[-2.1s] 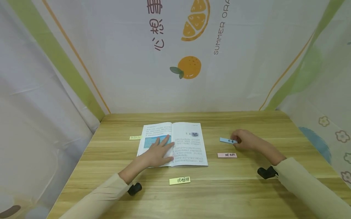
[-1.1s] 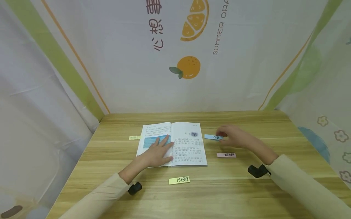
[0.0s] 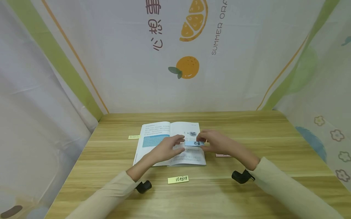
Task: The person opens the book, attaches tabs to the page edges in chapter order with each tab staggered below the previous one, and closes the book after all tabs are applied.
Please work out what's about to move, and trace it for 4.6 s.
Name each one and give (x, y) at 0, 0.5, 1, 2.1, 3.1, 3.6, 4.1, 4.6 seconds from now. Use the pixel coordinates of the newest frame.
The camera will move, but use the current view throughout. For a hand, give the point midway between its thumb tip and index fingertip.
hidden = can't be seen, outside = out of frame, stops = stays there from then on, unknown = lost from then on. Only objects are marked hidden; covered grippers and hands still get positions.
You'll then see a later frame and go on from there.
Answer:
blue sticky tab pad: (194, 144) (189, 144) (189, 144) (189, 144) (189, 148) (182, 154) (177, 168) (175, 172)
single blue sticky tab: hidden hidden hidden hidden (187, 143) (195, 131) (205, 131) (205, 131)
left hand: (182, 143) (182, 145) (181, 146) (183, 146) (185, 150) (177, 156) (169, 170) (162, 169)
right hand: (197, 146) (192, 146) (190, 146) (192, 145) (184, 141) (198, 132) (208, 132) (208, 133)

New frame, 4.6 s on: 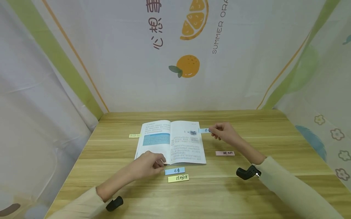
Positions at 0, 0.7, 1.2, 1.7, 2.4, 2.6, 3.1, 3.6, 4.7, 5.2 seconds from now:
single blue sticky tab: (205, 130) (208, 131) (206, 131) (205, 136) (205, 138) (205, 138) (205, 138) (205, 138) (205, 136) (205, 136)
left hand: (162, 167) (174, 158) (177, 158) (182, 150) (193, 139) (195, 137) (196, 137) (195, 138) (177, 153) (176, 159)
right hand: (208, 132) (212, 131) (209, 132) (209, 136) (209, 137) (209, 137) (209, 138) (209, 138) (205, 128) (191, 160)

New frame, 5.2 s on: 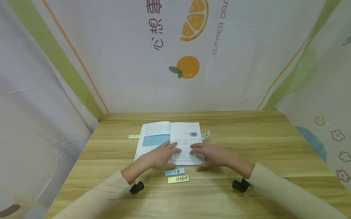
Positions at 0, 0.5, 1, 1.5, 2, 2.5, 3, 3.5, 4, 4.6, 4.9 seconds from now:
left hand: (176, 159) (179, 159) (187, 159) (182, 146) (164, 129) (172, 150) (167, 150) (167, 150) (181, 154) (183, 156) (180, 150)
right hand: (191, 161) (194, 162) (194, 156) (198, 138) (204, 140) (191, 160) (194, 162) (195, 160) (195, 157) (195, 150) (201, 143)

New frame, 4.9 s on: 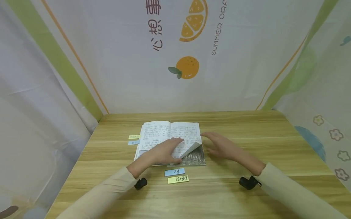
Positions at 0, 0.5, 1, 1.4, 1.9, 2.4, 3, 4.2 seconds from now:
left hand: (180, 150) (163, 128) (154, 129) (168, 143) (173, 154) (171, 152) unknown
right hand: (201, 143) (204, 145) (197, 151) (189, 160) (190, 160) (193, 158) (195, 156) (200, 136)

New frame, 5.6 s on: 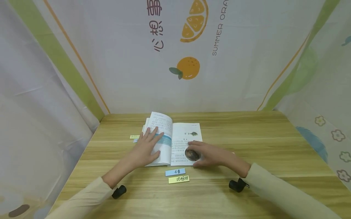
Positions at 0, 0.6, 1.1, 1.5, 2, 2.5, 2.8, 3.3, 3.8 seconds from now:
left hand: (159, 143) (175, 151) (173, 134) (172, 123) (172, 119) (175, 125) (176, 131) (175, 144) unknown

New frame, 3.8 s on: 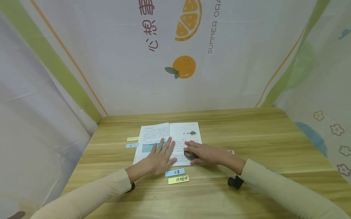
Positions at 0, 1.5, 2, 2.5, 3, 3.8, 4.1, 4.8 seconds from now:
pink sticky tab pad: (230, 152) (225, 153) (223, 150) (210, 146) (198, 146) (189, 146) stops
right hand: (184, 157) (225, 155) (223, 153) (210, 148) (197, 148) (187, 148) stops

